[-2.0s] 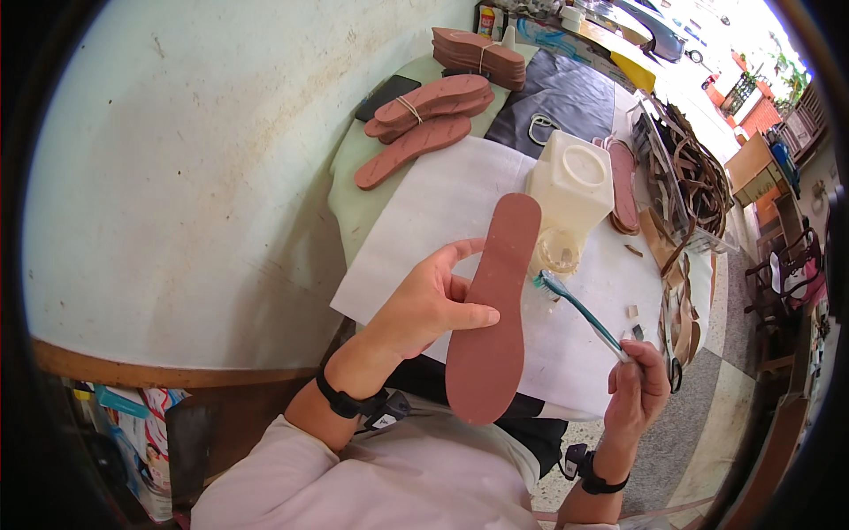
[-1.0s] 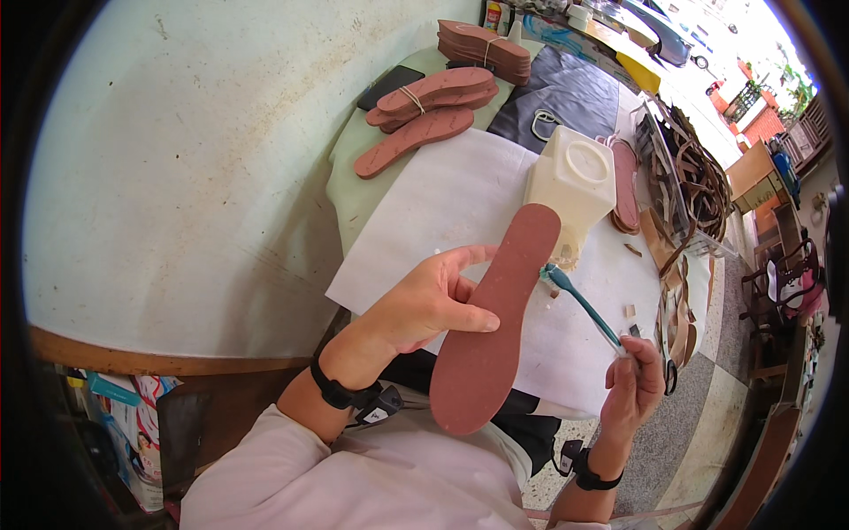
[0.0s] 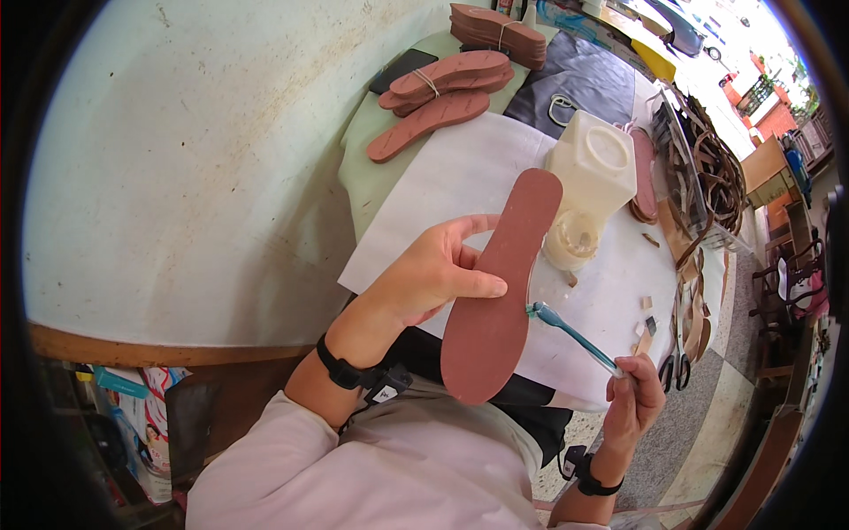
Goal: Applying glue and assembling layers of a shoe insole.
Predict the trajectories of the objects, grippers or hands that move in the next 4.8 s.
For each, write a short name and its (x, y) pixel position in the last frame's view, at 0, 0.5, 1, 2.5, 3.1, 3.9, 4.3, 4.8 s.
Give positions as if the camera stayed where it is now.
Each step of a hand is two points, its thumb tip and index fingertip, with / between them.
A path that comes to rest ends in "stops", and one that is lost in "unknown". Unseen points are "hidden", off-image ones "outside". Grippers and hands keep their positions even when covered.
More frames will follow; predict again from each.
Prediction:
reddish-brown shoe insole: (500, 288) (500, 264) (496, 234) (485, 208) (479, 212) (496, 255) (481, 248) (488, 221)
teal and white toothbrush: (576, 337) (576, 346) (579, 342) (559, 338) (599, 335) (608, 338) (597, 318) (595, 281)
left hand: (503, 286)/(507, 226) (497, 258)/(498, 212) (489, 224)/(486, 189) (477, 196)/(461, 173) (475, 204)/(448, 168) (451, 246)/(492, 192) (410, 248)/(433, 174) (450, 216)/(403, 132)
right hand: (623, 377)/(618, 365) (619, 387)/(616, 375) (614, 391)/(613, 377) (584, 392)/(591, 378) (615, 394)/(621, 383) (620, 394)/(626, 381) (613, 381)/(617, 366) (623, 360)/(627, 339)

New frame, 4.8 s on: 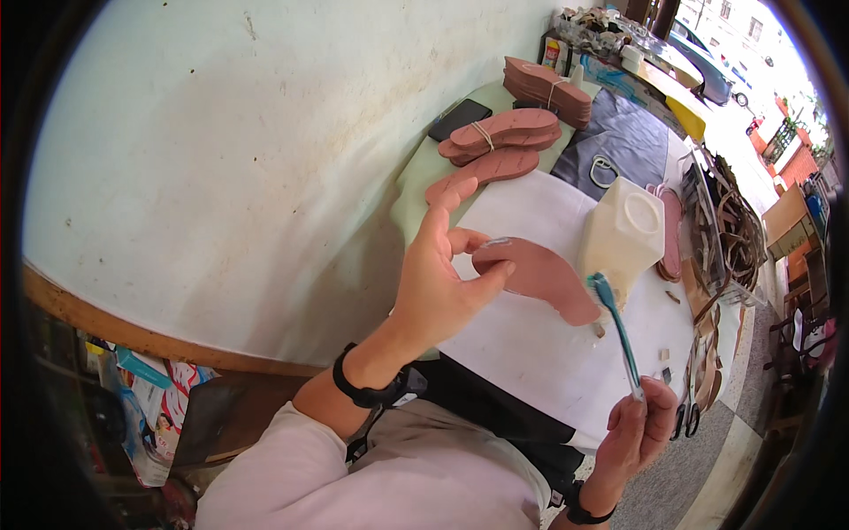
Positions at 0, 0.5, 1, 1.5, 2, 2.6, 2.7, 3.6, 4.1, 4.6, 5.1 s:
reddish-brown shoe insole: (537, 274) (548, 280) (540, 280) (528, 269) (519, 266) (511, 268) (512, 268) (536, 259) (542, 261) (506, 259) (543, 298)
teal and white toothbrush: (621, 331) (582, 301) (587, 305) (590, 309) (601, 327) (623, 346) (626, 349) (615, 360) (633, 364) (676, 343) (639, 310)
left hand: (505, 267)/(471, 187) (525, 268)/(486, 186) (510, 272)/(478, 191) (489, 252)/(465, 190) (478, 246)/(453, 189) (450, 233)/(438, 191) (448, 230)/(439, 192) (463, 234)/(470, 216) (467, 239)/(472, 221) (429, 241)/(417, 212) (479, 270)/(466, 225)
right hand: (639, 401)/(644, 383) (611, 381)/(617, 359) (608, 376)/(609, 362) (608, 370)/(606, 358) (615, 377)/(615, 368) (631, 402)/(633, 391) (632, 406)/(635, 394) (615, 416)/(621, 406) (625, 419)/(634, 408) (683, 405)/(683, 391) (658, 343)/(659, 344)

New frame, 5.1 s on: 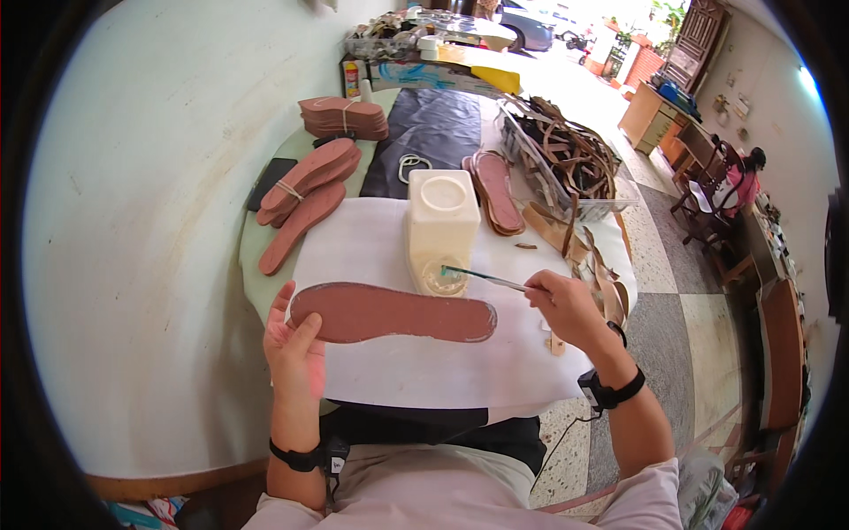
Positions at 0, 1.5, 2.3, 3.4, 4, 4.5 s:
reddish-brown shoe insole: (387, 313) (407, 331) (409, 329) (407, 333) (403, 336) (401, 344)
teal and white toothbrush: (488, 278) (502, 288) stops
brown leather edging strip: hidden (625, 158) (674, 225) (541, 246) (483, 258) (457, 262)
left hand: (316, 316)/(293, 282) (337, 324)/(314, 285) (343, 324)/(319, 286) (352, 328)/(324, 286) (348, 334)/(323, 286) (348, 350)/(327, 292)
right hand: (530, 295)/(533, 295) (640, 141)/(632, 145) (699, 234)/(696, 207) (549, 233)/(546, 253) (491, 256)/(481, 260) (475, 257)/(461, 257)

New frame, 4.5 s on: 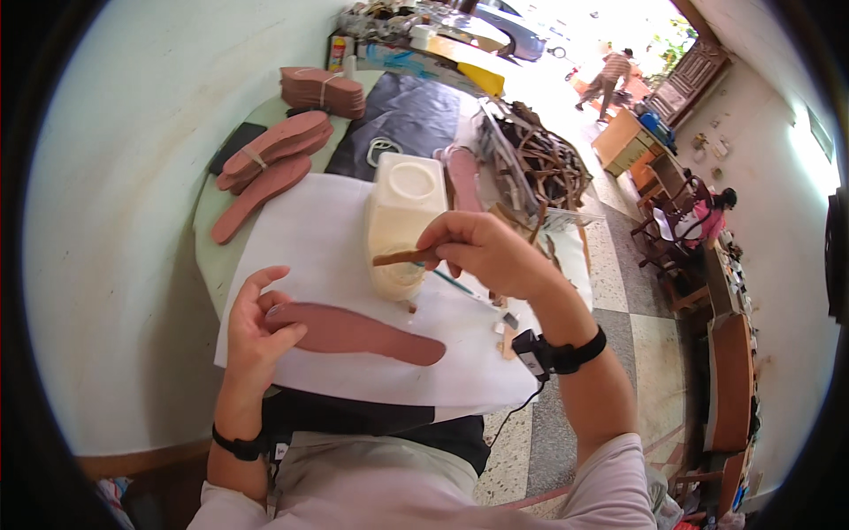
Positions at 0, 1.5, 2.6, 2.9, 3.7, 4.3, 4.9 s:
brown leather edging strip: (422, 254) (334, 288) (332, 293) (331, 294) (335, 301) stops
left hand: (298, 333)/(283, 268) (331, 325)/(301, 271) (328, 321)/(308, 292) (328, 324)/(308, 295) (324, 324)/(307, 302) stops
right hand: (441, 251)/(427, 250) (353, 276)/(344, 277) (354, 284)/(347, 280) (356, 290)/(346, 282) (358, 295)/(356, 289) (364, 290)/(362, 291) (372, 302)/(367, 300)

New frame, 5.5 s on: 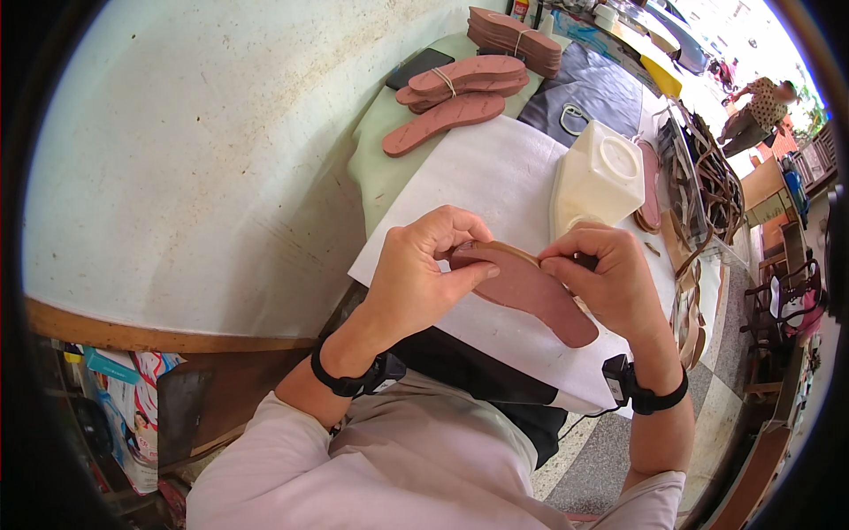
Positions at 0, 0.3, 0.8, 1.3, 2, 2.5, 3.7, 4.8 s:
reddish-brown shoe insole: (528, 288) (526, 286) (512, 286) (506, 289) (522, 305) stops
brown leather edging strip: (517, 252) (512, 249) (509, 257) (508, 266) (531, 285) (532, 291) (538, 299) (538, 305)
left hand: (488, 268)/(485, 239) (487, 267)/(483, 240) (478, 250)/(475, 239) (485, 263)/(487, 252) (493, 276)/(496, 270) (486, 283)/(491, 274) (468, 276)/(473, 272) (465, 277)/(472, 271)
right hand: (553, 266)/(549, 259) (548, 265)/(547, 260) (538, 269)/(540, 266) (530, 276)/(530, 272) (565, 292)/(564, 276) (572, 296)/(574, 295) (599, 316)/(600, 316) (599, 330)/(603, 329)

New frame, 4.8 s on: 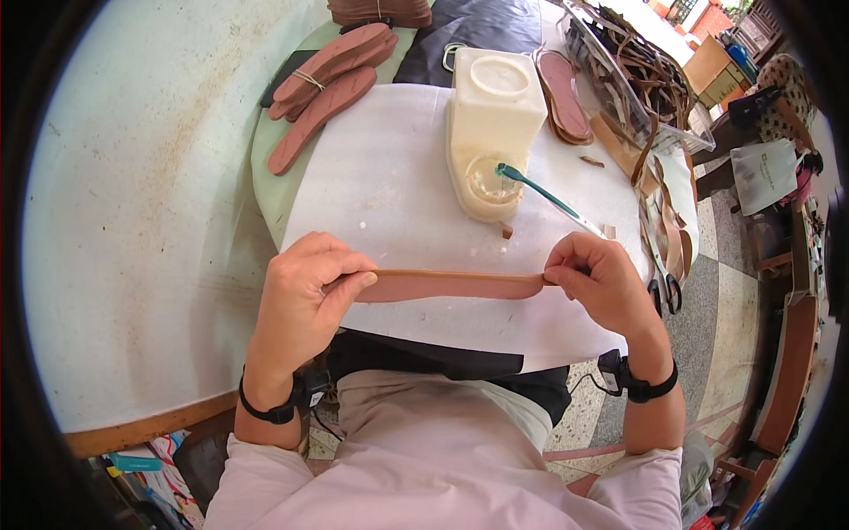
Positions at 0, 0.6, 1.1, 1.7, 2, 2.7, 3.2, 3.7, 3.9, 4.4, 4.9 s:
reddish-brown shoe insole: (438, 285) (438, 285) (437, 285) (436, 286) (434, 284) (412, 284) (408, 285) (474, 303) (466, 305) (470, 294) (499, 293)
brown leather edging strip: (460, 274) (461, 275) (459, 273) (460, 276) (462, 275) (535, 290) (542, 285) (538, 296) (530, 297) (540, 268) (571, 250)
left hand: (366, 273)/(368, 265) (366, 273)/(368, 266) (365, 274)/(370, 266) (372, 277)/(375, 271) (376, 273)/(379, 266) (492, 292)/(489, 295) (501, 289)/(496, 290) (461, 295)/(461, 283) (449, 295)/(448, 282) (441, 279)/(439, 267) (478, 279)/(476, 261)
right hand: (552, 275)/(555, 272) (551, 276)/(555, 274) (551, 280)/(548, 275) (556, 288)/(550, 284) (550, 289)/(550, 285) (553, 289)/(557, 285) (561, 286)/(562, 280) (576, 292)/(575, 290) (569, 301)/(569, 301) (572, 299)/(570, 293) (579, 292)/(581, 288)

